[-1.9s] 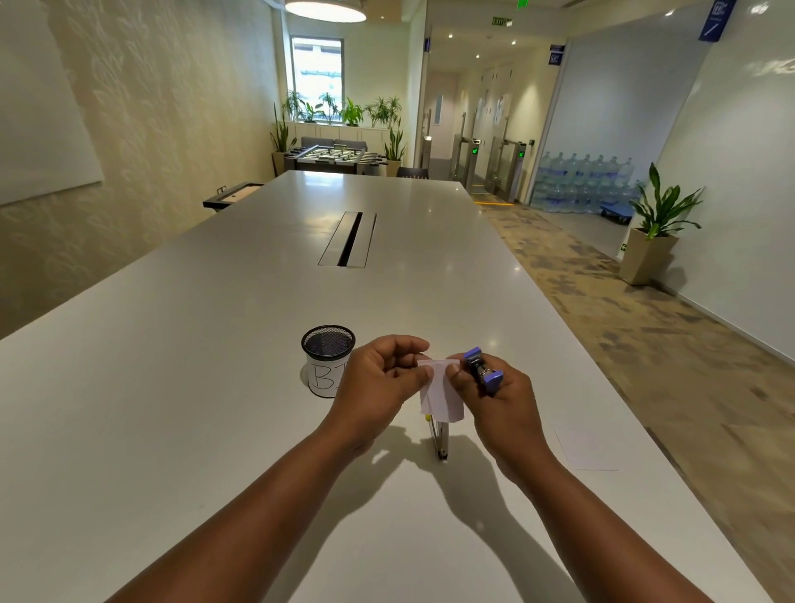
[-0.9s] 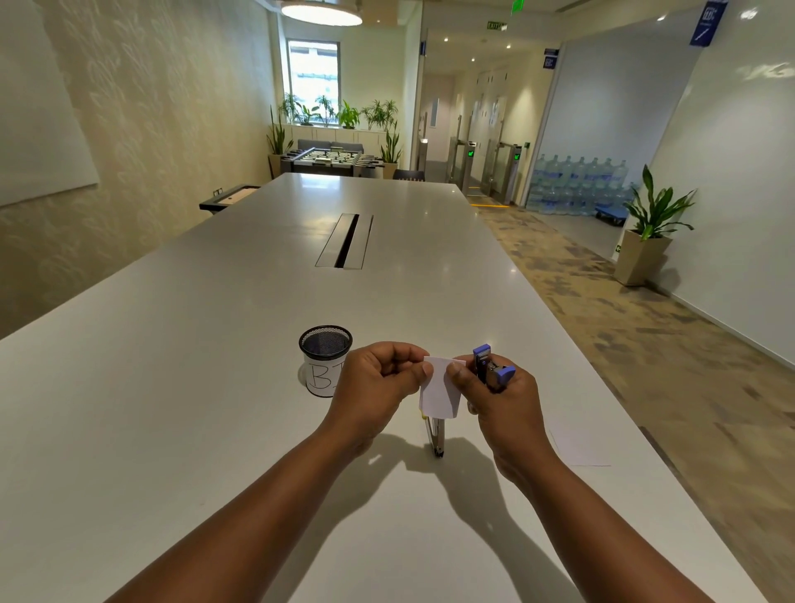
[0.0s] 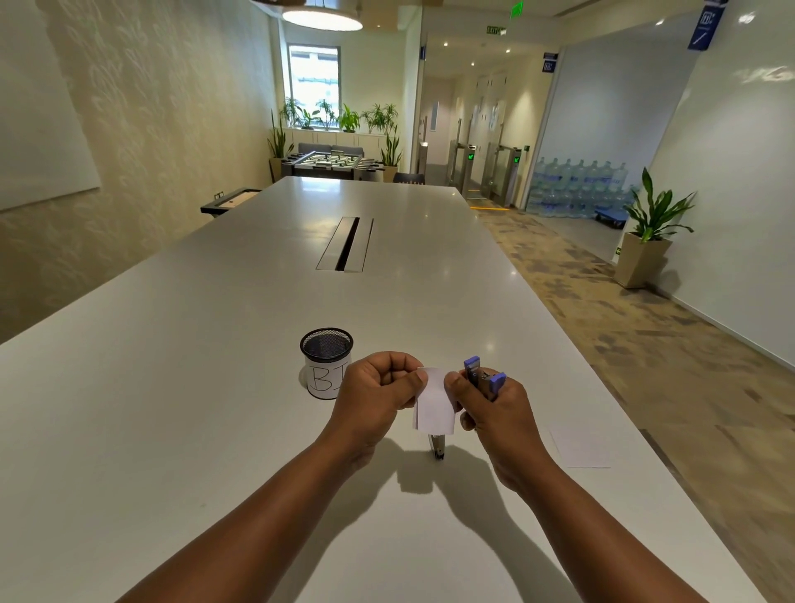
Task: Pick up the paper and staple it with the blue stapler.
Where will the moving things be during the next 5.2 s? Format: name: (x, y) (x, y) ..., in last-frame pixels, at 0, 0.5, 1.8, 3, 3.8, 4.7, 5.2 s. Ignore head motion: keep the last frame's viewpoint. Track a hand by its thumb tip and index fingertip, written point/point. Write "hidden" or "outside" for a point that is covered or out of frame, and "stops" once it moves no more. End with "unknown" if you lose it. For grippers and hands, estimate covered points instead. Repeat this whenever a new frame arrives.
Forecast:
small folded white paper: (435, 402) (431, 397) (433, 391) (429, 384) (434, 393) (413, 392) (408, 390)
blue stapler: (483, 379) (480, 388) (494, 383) (443, 431) (440, 431) (441, 432) (478, 419)
left hand: (424, 375)/(425, 372) (416, 375)/(418, 375) (413, 397)/(415, 380) (405, 380)/(410, 371) (410, 390)/(417, 380) (392, 386)/(401, 382) (389, 385)/(397, 382)
right hand: (451, 371)/(451, 395) (447, 383)/(458, 411) (463, 375)/(468, 403) (424, 404)/(421, 394) (426, 400)/(418, 391) (427, 409)/(425, 401) (467, 413)/(485, 420)

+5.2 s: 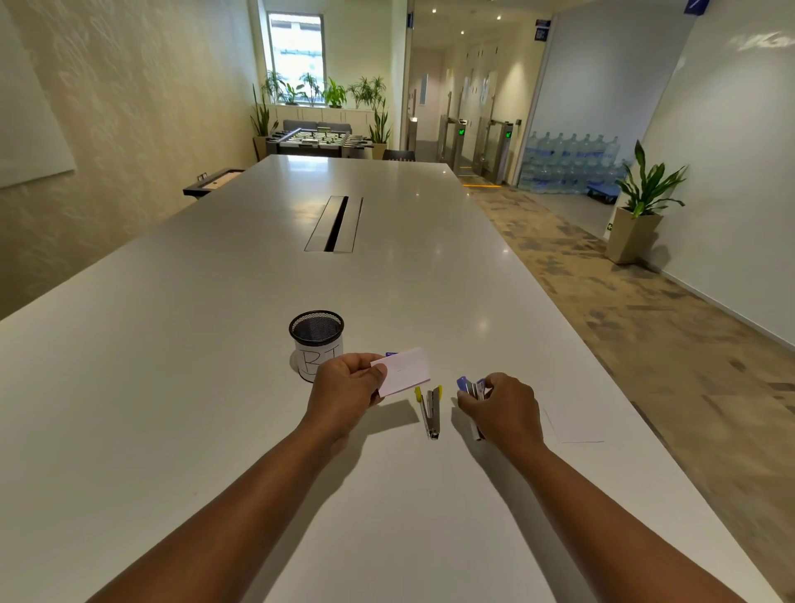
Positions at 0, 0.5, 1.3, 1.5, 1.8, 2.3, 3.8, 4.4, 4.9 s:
small folded white paper: (401, 372) (401, 374) (410, 358) (433, 343) (429, 348) (416, 352) (429, 313) (426, 311) (431, 329)
blue stapler: (472, 398) (469, 401) hidden hidden hidden hidden (474, 415) stops
left hand: (381, 367)/(390, 364) (381, 368)/(387, 362) (390, 341)/(402, 345) (403, 348)/(406, 344) (409, 350)/(410, 338) (394, 347)/(408, 339) (409, 315)/(421, 313) (405, 315)/(413, 310) (425, 326)/(422, 315)
right hand: (461, 392)/(480, 399) (460, 396)/(487, 410) (430, 368)/(423, 359) (433, 360)/(435, 348) (429, 358)/(429, 350) (441, 348)/(435, 343) (463, 308)/(452, 306) (458, 311)/(452, 302) (445, 331)/(444, 318)

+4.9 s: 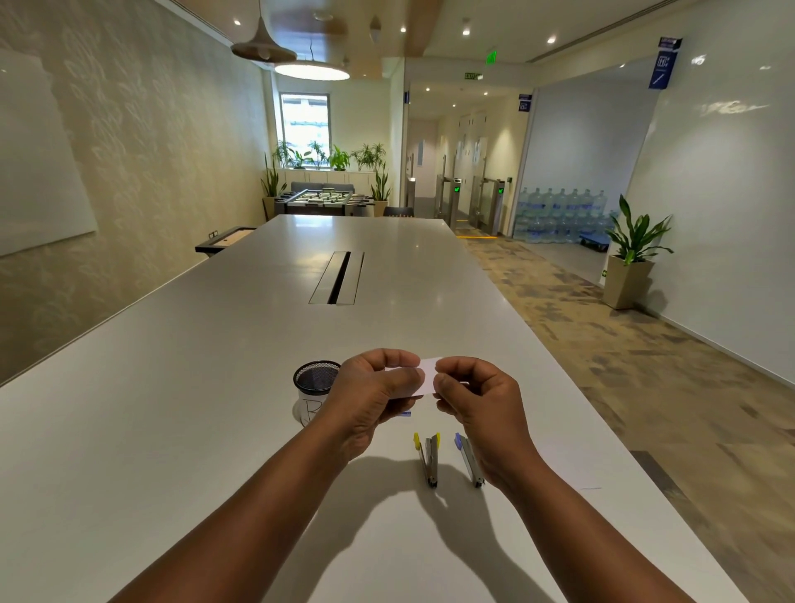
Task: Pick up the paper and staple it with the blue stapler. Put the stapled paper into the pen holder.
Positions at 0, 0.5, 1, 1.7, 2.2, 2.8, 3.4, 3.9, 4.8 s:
small folded white paper: (424, 377) (425, 379) (425, 379) (417, 381) (417, 381) (412, 378) (402, 397) (353, 367) hidden
left hand: (419, 373)/(416, 364) (421, 377)/(416, 365) (419, 374)/(415, 366) (411, 369)/(408, 366) (413, 377)/(408, 366) (412, 395)/(406, 361) (378, 438)/(384, 432) (372, 451)/(381, 449) (372, 452)/(380, 453)
right hand: (437, 378)/(435, 366) (438, 380)/(434, 368) (437, 380)/(434, 367) (433, 379)/(430, 367) (432, 380)/(429, 367) (434, 383)/(432, 368) (425, 396)/(420, 384) (374, 358)/(368, 355) (370, 379)/(356, 376)

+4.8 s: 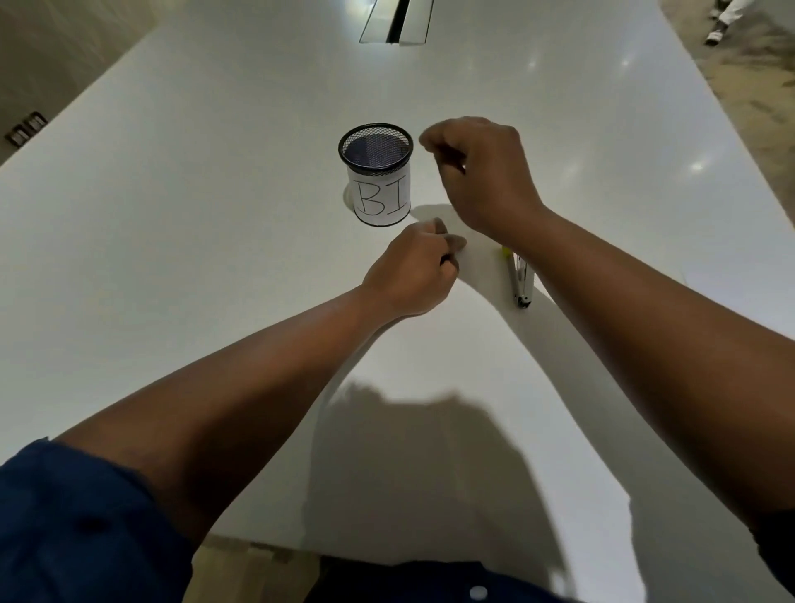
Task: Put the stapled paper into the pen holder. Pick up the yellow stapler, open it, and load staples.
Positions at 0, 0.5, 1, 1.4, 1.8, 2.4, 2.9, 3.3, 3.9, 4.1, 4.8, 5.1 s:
yellow stapler: (520, 277) (520, 277) (524, 266) (511, 264) (489, 254) (482, 271) (481, 281) (480, 281) (479, 274) (477, 274) (471, 272) (481, 281)
left hand: (445, 258)/(455, 259) (441, 258)/(445, 264) (464, 249)/(474, 234) (487, 257)/(492, 233) (490, 234)/(478, 235) (487, 231)/(493, 245) (481, 231)/(474, 257) (478, 227)/(469, 252) (467, 211)/(466, 235) (457, 215)/(466, 226) (456, 220)/(464, 222) (463, 225)/(469, 236)
right hand: (453, 154)/(431, 148) (566, 225)/(549, 208) (509, 285)/(536, 277) (507, 281)/(519, 264) (484, 266)/(500, 234) (495, 239)/(490, 243) (500, 233)/(484, 249) (503, 235)/(493, 252) (523, 229)/(524, 235) (521, 237)/(529, 237) (490, 280)/(498, 280) (483, 292)/(486, 274)

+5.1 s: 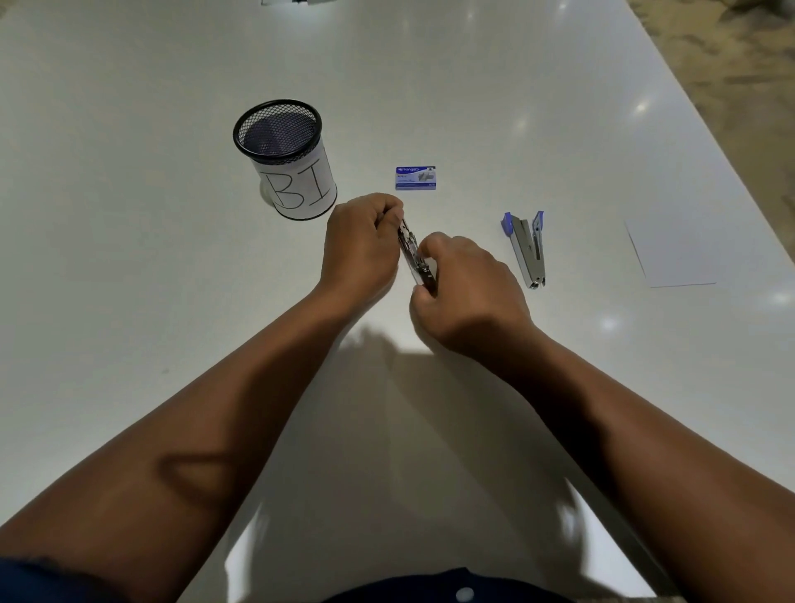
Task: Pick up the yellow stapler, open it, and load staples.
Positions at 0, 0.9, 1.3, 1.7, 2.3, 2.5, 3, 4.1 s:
yellow stapler: (422, 267) (424, 292) stops
left hand: (394, 207)/(403, 219) (396, 221)/(413, 213) (397, 222)/(414, 214) (398, 222)/(415, 218) (395, 225)/(416, 220) (395, 224)/(418, 220) (402, 221)/(419, 219) (404, 210)/(410, 200)
right hand: (423, 281)/(425, 260) (413, 271)/(409, 225) (413, 272)/(410, 222) (416, 271)/(416, 240) (411, 271)/(417, 245) (415, 268)/(418, 240) (419, 263)/(413, 242) (452, 229)/(438, 212)

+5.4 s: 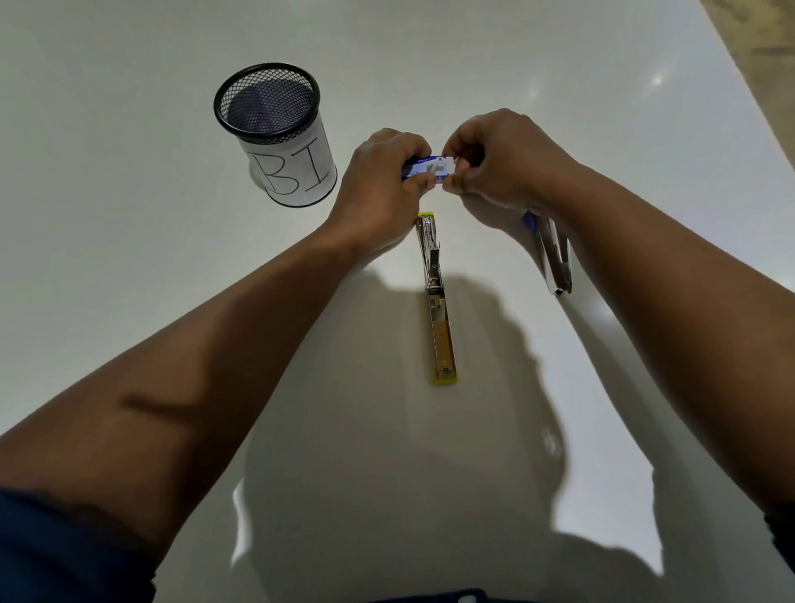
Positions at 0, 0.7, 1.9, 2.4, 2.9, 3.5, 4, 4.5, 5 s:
left hand: (429, 175)/(428, 164) (425, 175)/(437, 151) (425, 174)/(435, 148) (426, 174)/(433, 145) (426, 174)/(435, 149) (435, 177)/(432, 152) (436, 179)/(432, 161) (429, 170)/(425, 152) (412, 165)/(420, 158)
right hand: (447, 180)/(447, 163) (459, 155)/(456, 152) (453, 160)/(467, 167) (449, 182)/(464, 183) (463, 164)/(461, 165) (454, 168)/(455, 164) (458, 166)/(458, 163) (453, 202)/(464, 209) (449, 207)/(439, 206)

